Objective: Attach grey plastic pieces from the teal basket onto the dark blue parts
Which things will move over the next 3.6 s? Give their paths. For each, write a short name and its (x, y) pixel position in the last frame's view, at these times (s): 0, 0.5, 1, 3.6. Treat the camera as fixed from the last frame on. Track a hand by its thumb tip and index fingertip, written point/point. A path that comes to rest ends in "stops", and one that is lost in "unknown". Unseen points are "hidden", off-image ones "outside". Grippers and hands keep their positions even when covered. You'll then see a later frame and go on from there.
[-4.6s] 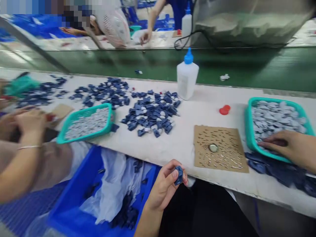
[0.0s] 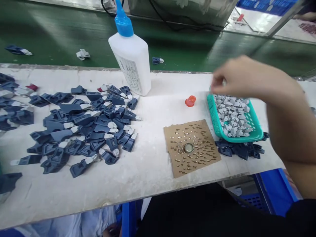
small grey plastic piece: hidden hidden (237, 131) (182, 138)
right hand: (209, 57)/(205, 78) (225, 134)/(224, 132) (239, 133)/(237, 128) (180, 136)/(178, 132)

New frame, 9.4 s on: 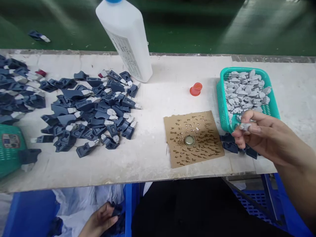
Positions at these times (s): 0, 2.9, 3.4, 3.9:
dark blue plastic part: (117, 212) (170, 32) stops
small grey plastic piece: (245, 126) (177, 33) stops

